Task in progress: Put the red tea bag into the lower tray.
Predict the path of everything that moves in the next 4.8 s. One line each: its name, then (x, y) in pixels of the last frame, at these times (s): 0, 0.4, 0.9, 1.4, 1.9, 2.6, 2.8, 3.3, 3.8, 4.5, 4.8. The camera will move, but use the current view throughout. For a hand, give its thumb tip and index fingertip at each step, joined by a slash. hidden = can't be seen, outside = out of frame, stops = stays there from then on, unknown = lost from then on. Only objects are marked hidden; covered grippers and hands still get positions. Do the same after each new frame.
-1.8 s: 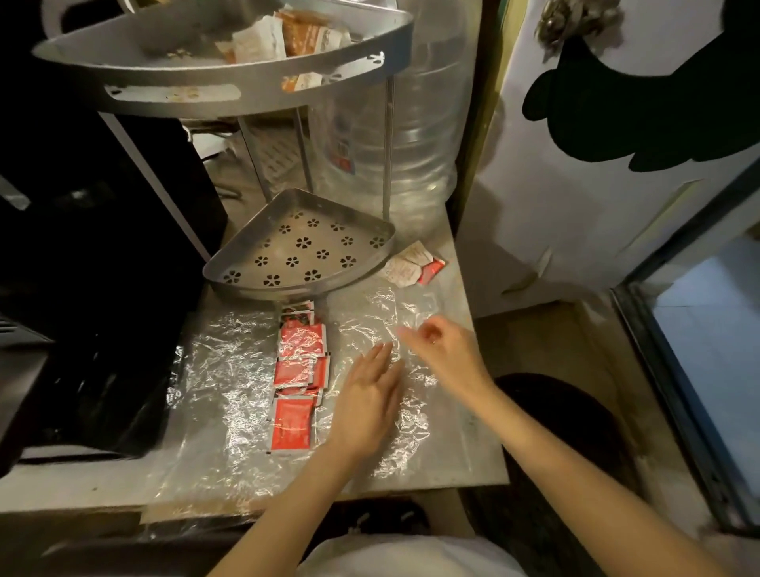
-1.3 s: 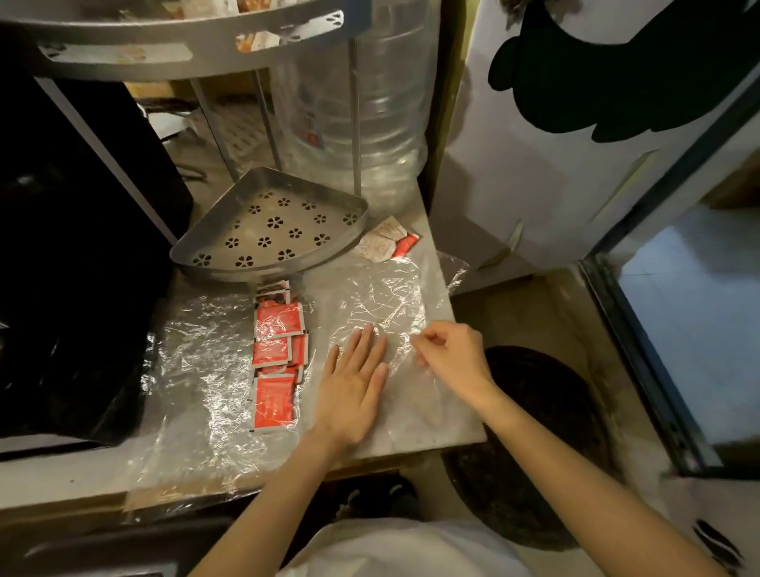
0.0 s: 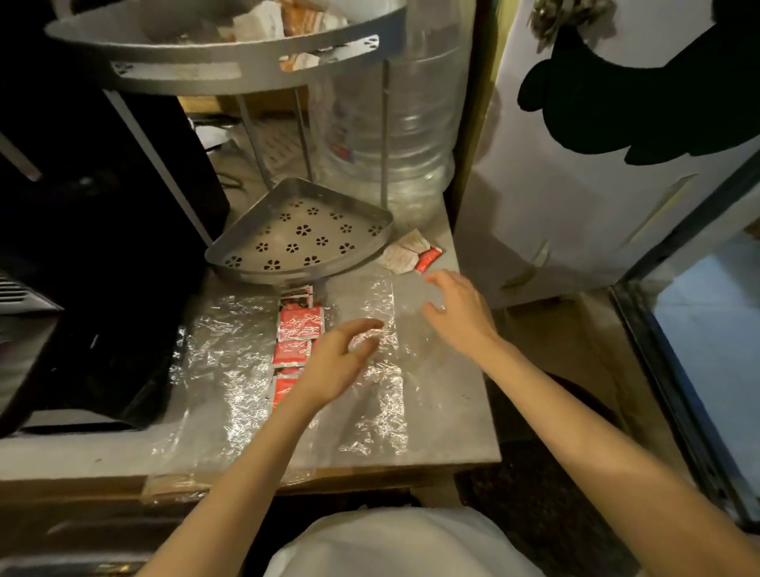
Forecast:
large bunch of red tea bags: (297, 340) (292, 343) (291, 345) (303, 325) (323, 314) (327, 324) (326, 320) (325, 310) (290, 208) outside (243, 62)
clear plastic bag: (356, 387) (341, 389) (339, 379) (354, 368) (364, 388) (356, 385) (357, 381) (358, 372) (312, 254) (247, 58) (273, 125)
left hand: (378, 335)/(386, 318) (303, 364)/(269, 340) (311, 376)/(279, 367) (310, 352)/(302, 332) (310, 324)/(321, 310) (284, 328)/(256, 326) (289, 333)/(281, 334) (307, 311)/(311, 318) (289, 234)/(269, 205) (219, 64)/(202, 26) (246, 118)/(233, 84)
right hand: (427, 299)/(425, 274) (318, 311)/(321, 274) (312, 335)/(313, 290) (333, 303)/(337, 294) (365, 287)/(367, 302) (366, 324)/(373, 316) (371, 326)/(372, 317) (363, 313)/(362, 305) (344, 237)/(336, 212) (322, 83)/(309, 26) (331, 141)/(317, 91)

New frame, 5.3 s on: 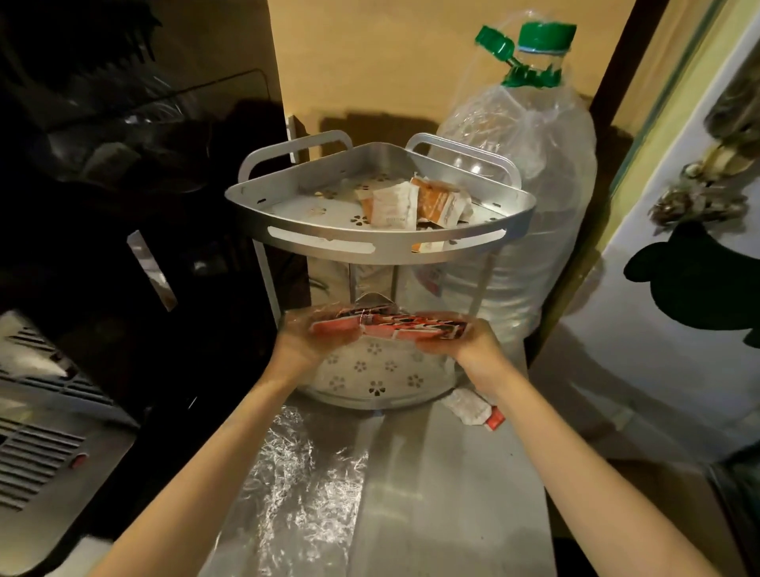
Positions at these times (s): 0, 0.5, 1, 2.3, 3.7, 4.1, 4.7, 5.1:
large bunch of red tea bags: (387, 324) (374, 351) (379, 348) (379, 365) (379, 379) (375, 372) stops
clear plastic bag: (386, 351) (377, 359) (379, 356) (372, 337) (377, 341) (376, 334) (384, 307) (376, 288)
left hand: (362, 334)/(361, 313) (344, 345)/(347, 313) (332, 328)/(330, 317) (315, 352)/(316, 339) (319, 362)/(321, 346) (322, 337)/(317, 319) (314, 300)/(313, 291) (300, 292)/(304, 290)
right hand: (415, 348)/(417, 315) (411, 352)/(417, 318) (440, 333)/(437, 324) (430, 346)/(428, 337) (437, 381)/(432, 343) (435, 339)/(433, 345) (455, 308)/(452, 302) (481, 309)/(469, 304)

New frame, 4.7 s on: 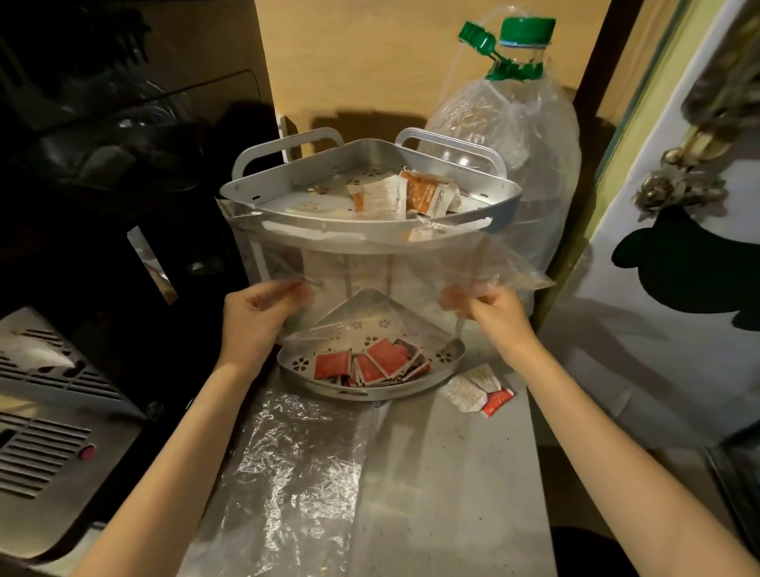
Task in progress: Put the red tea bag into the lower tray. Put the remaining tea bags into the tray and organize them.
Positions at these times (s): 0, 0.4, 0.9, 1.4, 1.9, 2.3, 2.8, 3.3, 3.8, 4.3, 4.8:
clear plastic bag: (378, 297) (369, 275) (379, 317) (404, 354) (397, 393) (383, 398) (380, 393) (337, 435) (281, 502) (284, 482) (284, 482)
left hand: (310, 292)/(309, 283) (296, 282)/(300, 280) (305, 346)/(316, 348) (303, 382)/(308, 367) (310, 385)/(306, 372) (361, 384)/(359, 364) (332, 424)/(339, 397) (274, 460)/(268, 431) (336, 484)/(326, 429) (344, 484)/(334, 436) (386, 429)/(369, 414)
right hand: (447, 296)/(443, 291) (471, 295)/(459, 291) (497, 355)/(480, 359) (523, 386)/(534, 347) (508, 409)/(496, 397) (427, 415)/(416, 395) (441, 383)/(437, 377) (390, 448)/(391, 453) (349, 506)/(352, 513) (367, 484)/(368, 496) (446, 421)/(442, 424)

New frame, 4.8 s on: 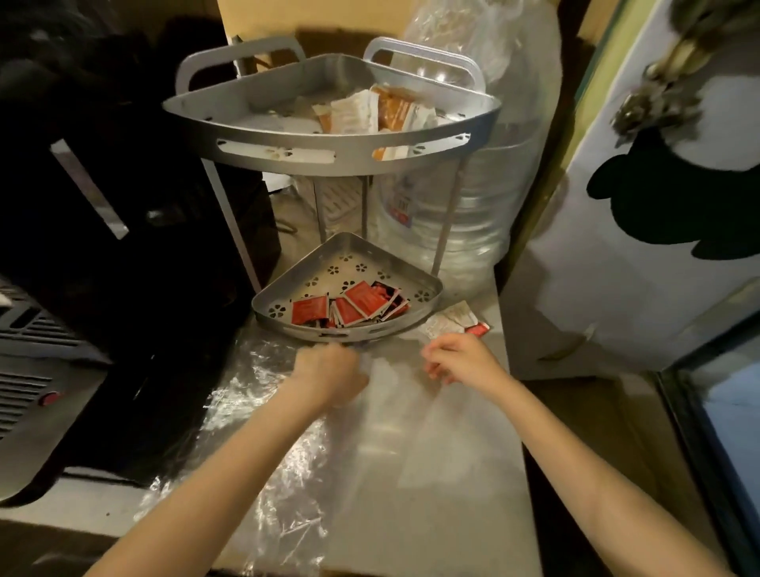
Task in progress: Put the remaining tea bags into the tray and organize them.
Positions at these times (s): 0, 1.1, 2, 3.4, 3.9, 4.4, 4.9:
white and orange tea bags: (450, 320) (460, 315) (426, 84) (306, 122) stops
small bunch of red tea bags: (477, 330) (477, 330) (477, 330) (477, 330) (471, 326) (472, 331) (464, 321)
left hand: (367, 365)/(350, 353) (434, 351)/(445, 337) (420, 63)/(415, 60) (527, 173)/(542, 148) (472, 335)/(463, 312) (465, 340)/(464, 313) (463, 325)/(461, 310)
right hand: (425, 354)/(421, 357) (468, 316)/(467, 311) (460, 41)/(457, 30) (506, 190)/(514, 155) (481, 329)/(490, 305) (462, 343)/(476, 318) (467, 312)/(467, 306)

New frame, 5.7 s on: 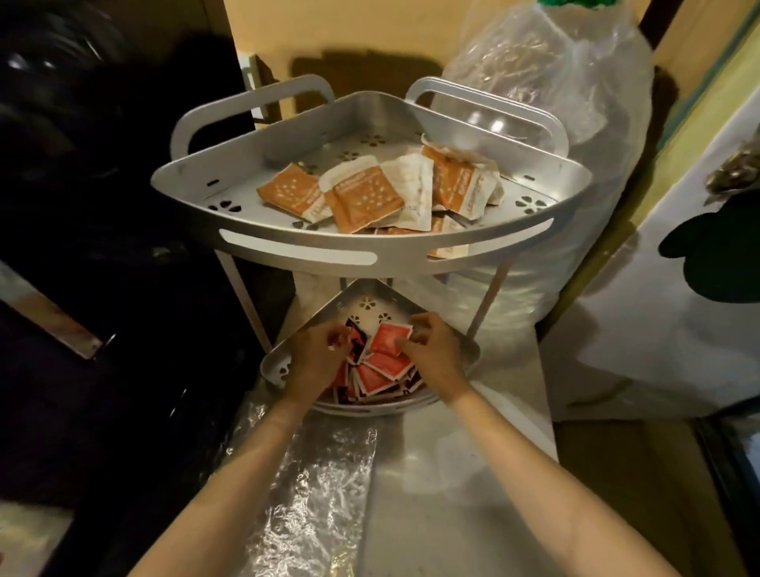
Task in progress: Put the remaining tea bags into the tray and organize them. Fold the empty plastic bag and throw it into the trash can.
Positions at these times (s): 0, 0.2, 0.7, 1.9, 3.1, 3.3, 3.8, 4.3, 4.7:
large bunch of red tea bags: (370, 378) (370, 378) (373, 376) (365, 348) stops
clear plastic bag: (311, 494) (311, 494) (311, 494) outside outside outside outside outside outside
crinkled clear plastic sheet: (304, 509) (304, 509) (304, 509) outside outside outside outside outside outside
left hand: (351, 342)/(352, 336) (355, 348)/(355, 335) (355, 355)/(356, 342) (277, 535)/(254, 485) (297, 555)/(324, 528) (275, 565)/outside outside outside outside
right hand: (395, 334)/(407, 318) (392, 336)/(405, 324) (394, 346)/(400, 332) (335, 556)/(341, 552) (455, 499)/(440, 492) (466, 466)/(454, 485) outside/(356, 503) outside outside

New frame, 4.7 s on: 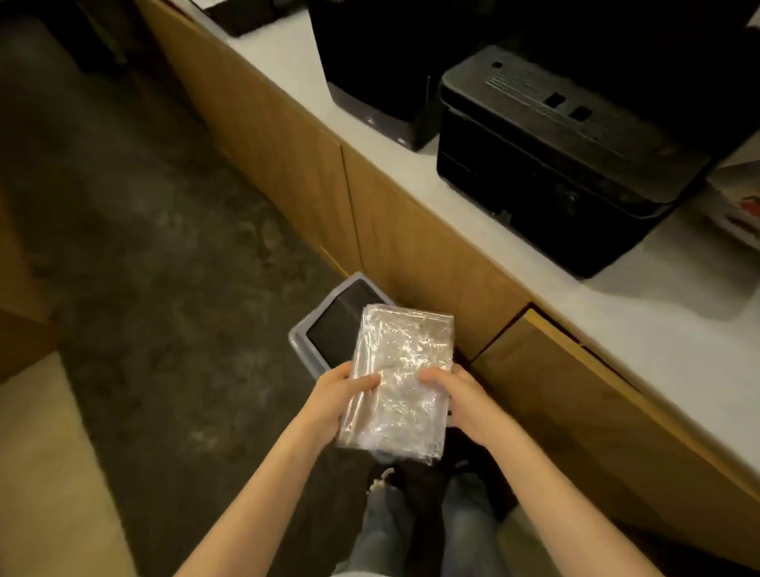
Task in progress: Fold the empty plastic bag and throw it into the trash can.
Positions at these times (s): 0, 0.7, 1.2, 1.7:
clear plastic bag: (400, 381) (363, 359) (349, 364) (351, 366)
crinkled clear plastic sheet: (400, 385) (363, 360) (349, 366) (353, 368)
black trash can swing lid: (341, 326) (341, 326) (379, 334) (376, 331)
left hand: (380, 381)/(379, 373) (363, 368)/(359, 369) (346, 373)/(346, 381) (355, 379)/(348, 355)
right hand: (409, 375)/(423, 363) (373, 359)/(366, 345) (358, 381)/(354, 357) (363, 383)/(364, 345)

